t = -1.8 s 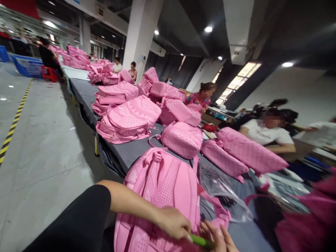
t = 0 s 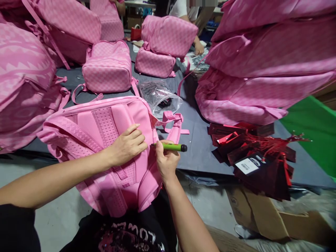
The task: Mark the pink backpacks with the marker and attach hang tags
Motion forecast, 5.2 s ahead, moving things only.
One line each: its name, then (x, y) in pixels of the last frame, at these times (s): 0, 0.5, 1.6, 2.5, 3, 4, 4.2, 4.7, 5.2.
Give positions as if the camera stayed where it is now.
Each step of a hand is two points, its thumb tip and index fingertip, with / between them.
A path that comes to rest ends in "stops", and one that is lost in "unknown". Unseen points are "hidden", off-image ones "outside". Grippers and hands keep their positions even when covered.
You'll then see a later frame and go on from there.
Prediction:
pink backpack with padded mesh back: (108, 154) (107, 155) hidden (119, 202) (124, 199) (123, 184) (122, 184) (122, 179) (119, 179)
green marker: (171, 147) (167, 146) (210, 223) (143, 157) (140, 174) (141, 153) (138, 147) (138, 150) (135, 150)
left hand: (144, 143)/(141, 145) (143, 143)/(141, 145) (145, 179)/(128, 177) (101, 138)/(101, 131) (127, 144)/(131, 118) (128, 139)/(131, 117) (128, 138)/(131, 117) (124, 136)/(125, 117) (123, 135)/(125, 119)
right hand: (157, 141)/(156, 144) (156, 142)/(155, 144) (172, 191)/(188, 178) (131, 150)/(127, 143) (132, 166)/(128, 159) (133, 150)/(134, 147) (128, 149)/(128, 146) (130, 149)/(128, 146) (125, 148)/(125, 146)

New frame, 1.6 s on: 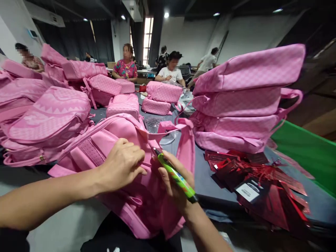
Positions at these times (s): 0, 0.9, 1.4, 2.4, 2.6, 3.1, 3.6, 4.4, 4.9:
pink backpack with padded mesh back: (129, 175) (131, 189) (132, 196) (132, 185) (131, 186) (131, 183) (129, 181) (124, 178) (124, 177)
green marker: (175, 175) (147, 166) (145, 179) (146, 165) (143, 161) (144, 164) (141, 163) stops
left hand: (148, 167)/(139, 164) (120, 150)/(120, 146) (135, 159)/(139, 140) (136, 157)/(140, 140) (136, 156)/(139, 140) (133, 155)/(135, 141) (133, 153)/(135, 142) (132, 150)/(134, 142) (131, 151)/(134, 143)
right hand: (161, 168)/(163, 152) (139, 161)/(136, 155) (139, 174)/(137, 166) (140, 162)/(141, 162) (136, 162)/(136, 161) (137, 163)/(136, 161) (134, 161)/(134, 161) (136, 164)/(133, 160) (136, 164)/(132, 162)

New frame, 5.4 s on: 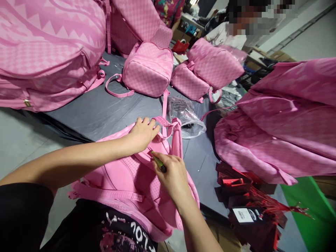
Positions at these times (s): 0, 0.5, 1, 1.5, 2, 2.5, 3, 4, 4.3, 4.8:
pink backpack with padded mesh back: (139, 180) (139, 183) (139, 186) (146, 192) (147, 193) (149, 190) (146, 186) (144, 182) (135, 177) (135, 168)
green marker: (158, 162) (156, 161) (147, 166) (139, 157) (144, 159) (143, 162) (141, 155) (140, 152) (135, 148) (133, 149)
left hand: (148, 138)/(156, 128) (142, 148)/(158, 127) (126, 142)/(148, 127) (125, 145)/(148, 124) (126, 139)/(148, 125) (124, 140)/(145, 121) (124, 139)/(145, 121) (122, 139)/(144, 121) (120, 140)/(141, 121) (120, 137)/(140, 121)
right hand: (153, 160)/(149, 153) (153, 160)/(147, 152) (144, 164)/(139, 157) (135, 158)/(132, 150) (140, 159)/(136, 150) (138, 161)/(135, 152) (137, 152)/(136, 146) (133, 152)/(130, 145) stops

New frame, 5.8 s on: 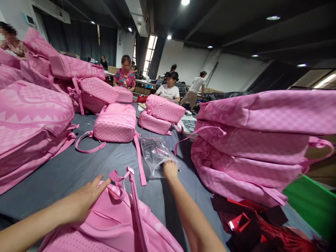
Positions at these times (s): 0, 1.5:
pink backpack with padded mesh back: (110, 228) outside
left hand: (81, 212)/(109, 181) outside
right hand: (166, 167)/(165, 163) outside

